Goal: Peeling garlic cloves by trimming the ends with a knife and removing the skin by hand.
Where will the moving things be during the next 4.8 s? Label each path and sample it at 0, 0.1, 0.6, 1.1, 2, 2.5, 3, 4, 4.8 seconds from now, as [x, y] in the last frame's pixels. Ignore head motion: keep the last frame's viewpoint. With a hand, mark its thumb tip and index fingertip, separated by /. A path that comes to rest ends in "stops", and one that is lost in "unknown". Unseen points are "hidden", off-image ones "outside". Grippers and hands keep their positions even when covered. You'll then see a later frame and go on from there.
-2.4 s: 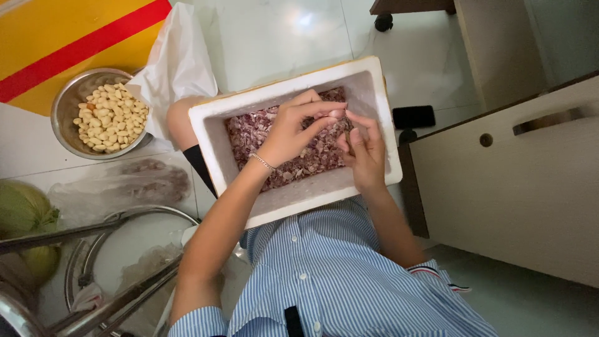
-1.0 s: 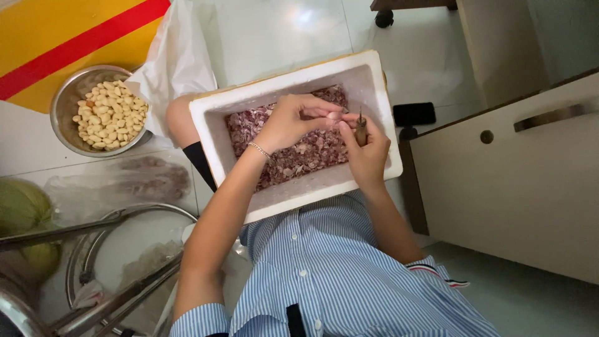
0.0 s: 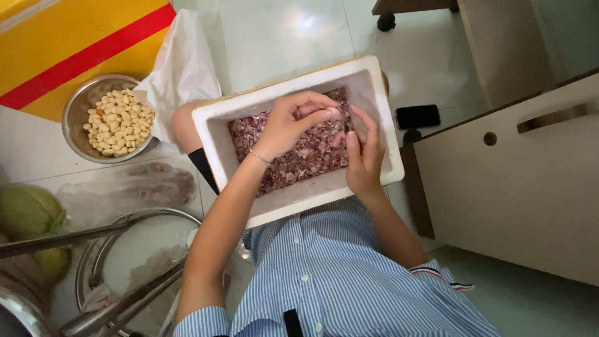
garlic clove: [335, 112] [335, 112] [332, 112] [331, 112] [332, 110] [326, 102] [327, 106] stops
left hand: [329, 114]/[335, 103] [330, 113]/[335, 101] [331, 116]/[333, 101] [332, 117]/[331, 99] [329, 111]/[335, 99] [323, 103]/[323, 92] [327, 105]/[324, 94] [329, 108]/[326, 92] [328, 108]/[325, 99]
right hand: [351, 132]/[353, 106] [350, 133]/[348, 112] [348, 135]/[341, 115] [349, 131]/[340, 112] [353, 131]/[344, 111] [338, 136]/[343, 117] [337, 129]/[336, 122] [349, 131]/[343, 110] [352, 127]/[341, 113]

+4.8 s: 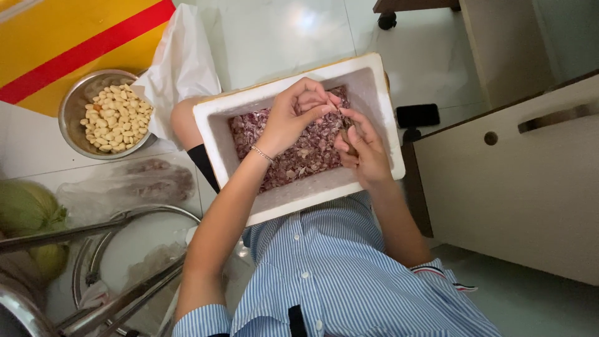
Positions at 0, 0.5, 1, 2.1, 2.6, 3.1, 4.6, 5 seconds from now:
left hand: [329, 105]/[326, 96] [328, 103]/[323, 97] [331, 106]/[319, 98] [329, 103]/[324, 94] [332, 107]/[330, 98] [328, 101]/[323, 90] [331, 105]/[338, 92] [333, 110]/[343, 99]
right hand: [354, 125]/[342, 110] [357, 123]/[346, 105] [350, 128]/[344, 105] [352, 125]/[342, 108] [353, 126]/[343, 107] [364, 116]/[350, 101] [346, 131]/[346, 105] [347, 133]/[349, 105]

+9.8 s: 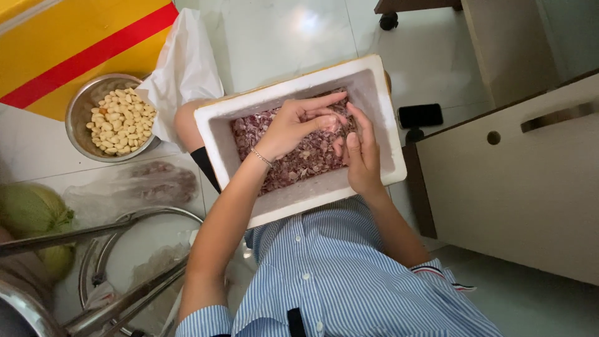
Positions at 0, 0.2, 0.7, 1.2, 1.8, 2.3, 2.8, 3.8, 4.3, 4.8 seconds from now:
small wooden-handled knife: [344, 135] [343, 137] [344, 136] [360, 137] [364, 140] [371, 139] [360, 140] stops
left hand: [333, 119]/[341, 94] [332, 119]/[341, 94] [334, 125]/[343, 97] [332, 121]/[341, 97] [339, 132]/[348, 109] [338, 131]/[347, 112] [335, 124]/[340, 105] [336, 130]/[337, 118] [336, 128]/[338, 112] [333, 128]/[335, 111]
right hand: [354, 131]/[350, 103] [351, 135]/[348, 107] [352, 132]/[349, 105] [344, 134]/[350, 117] [345, 132]/[345, 130] [353, 131]/[352, 129] [340, 131]/[341, 128] [344, 134]/[343, 135] stops

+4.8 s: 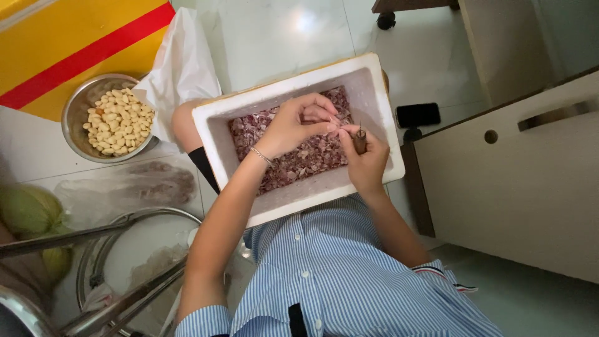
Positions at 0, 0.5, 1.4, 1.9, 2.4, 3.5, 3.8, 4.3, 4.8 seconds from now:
left hand: [333, 127]/[334, 110] [333, 128]/[333, 114] [333, 129]/[333, 114] [335, 128]/[338, 117] [336, 128]/[337, 115] [335, 134]/[334, 125] [334, 133]/[335, 122] [335, 130]/[342, 119] [336, 136]/[343, 120]
right hand: [341, 132]/[340, 132] [340, 133]/[341, 136] [342, 133]/[343, 135] [346, 132]/[345, 136] [347, 131]/[344, 132] [344, 135]/[347, 142] stops

